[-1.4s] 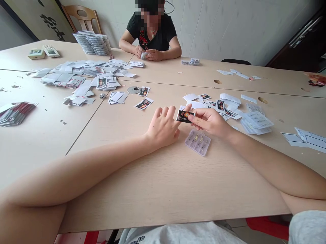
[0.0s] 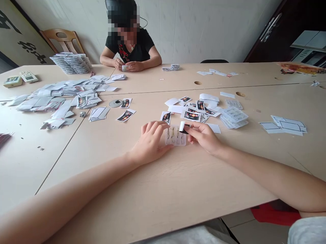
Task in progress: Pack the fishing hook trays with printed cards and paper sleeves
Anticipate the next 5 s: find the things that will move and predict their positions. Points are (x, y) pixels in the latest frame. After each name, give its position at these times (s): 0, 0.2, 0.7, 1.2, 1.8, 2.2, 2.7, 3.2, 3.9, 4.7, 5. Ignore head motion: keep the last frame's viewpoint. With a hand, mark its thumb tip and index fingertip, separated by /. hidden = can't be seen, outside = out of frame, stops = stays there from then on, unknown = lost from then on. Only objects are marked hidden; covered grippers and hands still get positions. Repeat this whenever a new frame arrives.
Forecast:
clear plastic fishing hook tray: (176, 136) (175, 137) (169, 153) (165, 155) (165, 155) (165, 157) (165, 157) (166, 152) (167, 153) (168, 155) (169, 155)
black printed label card: (186, 128) (182, 130) (172, 144) (171, 144) (170, 146) (167, 149) (167, 152) (167, 145) (167, 147) stops
left hand: (172, 145)/(170, 129) (172, 144)/(169, 131) (159, 160)/(158, 159) (177, 158)/(161, 157) (159, 148)/(159, 148) (165, 157)/(160, 157) (164, 154)/(158, 156) (161, 145)/(157, 148) (160, 147)/(157, 150) (164, 147)/(159, 152) (163, 149)/(158, 154)
right hand: (184, 127)/(183, 132) (181, 128)/(186, 137) (172, 144)/(174, 149) (171, 147)/(175, 150) (171, 147)/(176, 153) (171, 147)/(169, 147) (171, 149)/(175, 152) (173, 145)/(179, 150) (172, 145)/(177, 152) (174, 145)/(186, 154) (174, 145)/(186, 154)

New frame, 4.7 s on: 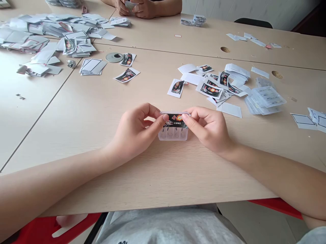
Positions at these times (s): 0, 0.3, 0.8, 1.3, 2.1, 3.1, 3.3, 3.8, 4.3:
left hand: (170, 118)/(162, 123) (168, 120)/(161, 126) (165, 120)/(159, 127) (166, 122)/(160, 128) (164, 122)/(158, 126) (171, 113)/(161, 119) (171, 112)/(169, 121) (170, 114)/(171, 125) (174, 120)/(181, 121)
right hand: (184, 117)/(196, 131) (183, 118)/(196, 131) (184, 119)/(199, 131) (184, 120)/(198, 131) (184, 120)/(198, 131) (188, 116)/(205, 131) (188, 118)/(205, 134) (186, 128)/(202, 140) (191, 114)/(204, 128)

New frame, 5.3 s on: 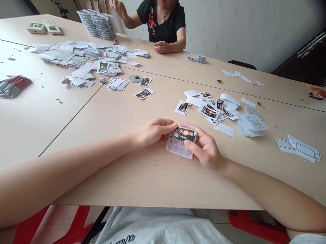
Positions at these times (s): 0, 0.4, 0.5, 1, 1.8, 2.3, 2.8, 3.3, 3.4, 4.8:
left hand: (181, 125)/(175, 138) (179, 124)/(181, 135) (178, 123)/(183, 130) (179, 122)/(181, 131) (181, 144)/(181, 143) (186, 148)/(178, 144) (183, 142)/(181, 143) (182, 141)/(178, 144) (182, 141)/(177, 145) (183, 143)/(175, 146)
right hand: (185, 142)/(180, 126) (190, 142)/(181, 125) (191, 141)/(181, 124) (188, 144)/(181, 124) (182, 150)/(178, 123) (181, 157)/(177, 126) (179, 150)/(175, 125) (181, 147)/(175, 126) (180, 148)/(175, 127) (182, 151)/(175, 127)

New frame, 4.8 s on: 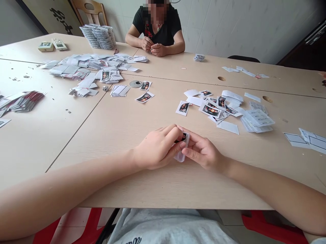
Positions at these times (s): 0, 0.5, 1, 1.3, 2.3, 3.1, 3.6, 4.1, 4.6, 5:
clear plastic fishing hook tray: (180, 146) (179, 148) (180, 146) (179, 144) (180, 140) (181, 140) (182, 136) stops
black printed label card: (182, 137) (183, 139) (183, 136) (182, 133) (180, 131) (185, 133) (184, 130) stops
left hand: (184, 143)/(177, 146) (181, 144)/(178, 150) (182, 142)/(178, 147) (181, 140)/(178, 145) (177, 134)/(177, 138) (180, 128)/(173, 137) (180, 133)/(167, 140) (180, 133)/(167, 141) (179, 132)/(168, 140) (179, 130)/(167, 138)
right hand: (184, 151)/(176, 128) (182, 149)/(175, 132) (184, 146)/(177, 129) (184, 145)/(177, 129) (185, 138)/(181, 140) (191, 137)/(196, 144) (190, 131)/(199, 140) (191, 132)/(193, 141) stops

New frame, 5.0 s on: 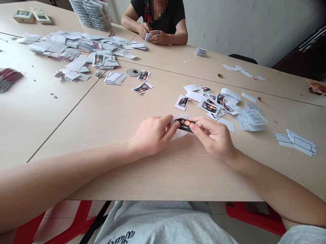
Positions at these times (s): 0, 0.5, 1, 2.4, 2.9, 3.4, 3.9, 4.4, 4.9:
clear plastic fishing hook tray: (180, 128) (182, 129) (185, 130) (187, 134) (186, 143) (182, 142) (181, 143) (181, 159) (179, 155)
black printed label card: (184, 125) (187, 124) (186, 124) (188, 126) (189, 134) (187, 135) (186, 136) (188, 154) (186, 152)
left hand: (178, 124)/(165, 132) (179, 122)/(167, 132) (180, 124)/(170, 134) (182, 125)/(181, 136) (184, 128)/(186, 139) (185, 129)/(182, 138) (183, 128)/(183, 126) (185, 136)/(183, 144) (188, 132)/(187, 135)
right hand: (192, 128)/(194, 136) (196, 124)/(199, 132) (196, 122)/(202, 133) (196, 124)/(203, 137) (198, 137)/(197, 153) (189, 141)/(198, 155) (189, 135)/(195, 159) (182, 140)/(194, 155) (175, 143)/(180, 155)

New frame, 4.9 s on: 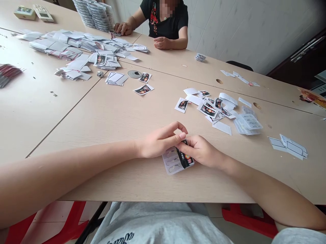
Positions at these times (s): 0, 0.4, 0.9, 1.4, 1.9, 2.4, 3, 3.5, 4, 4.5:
clear plastic fishing hook tray: (178, 157) (176, 155) (182, 141) (186, 136) (188, 140) (188, 141) (186, 150) (188, 145) (187, 143) (165, 111)
black printed label card: (185, 154) (183, 151) (188, 135) (189, 128) (190, 132) (191, 134) (188, 142) (190, 137) (189, 135) (163, 106)
left hand: (188, 134)/(187, 137) (188, 134)/(187, 137) (187, 127)/(190, 127) (185, 129)/(191, 121) (185, 133)/(189, 127) (187, 133)/(191, 125) (187, 133)/(181, 144) (184, 133)/(187, 136) (185, 132)/(186, 134) (161, 104)/(156, 96)
right hand: (175, 144)/(179, 157) (174, 167)/(176, 158) (186, 148)/(179, 134) (195, 136)/(192, 119) (197, 137)/(191, 118) (200, 131)/(192, 117) (195, 140)/(188, 121) (199, 134)/(192, 120) (199, 139)/(192, 121) (192, 127)/(187, 125)

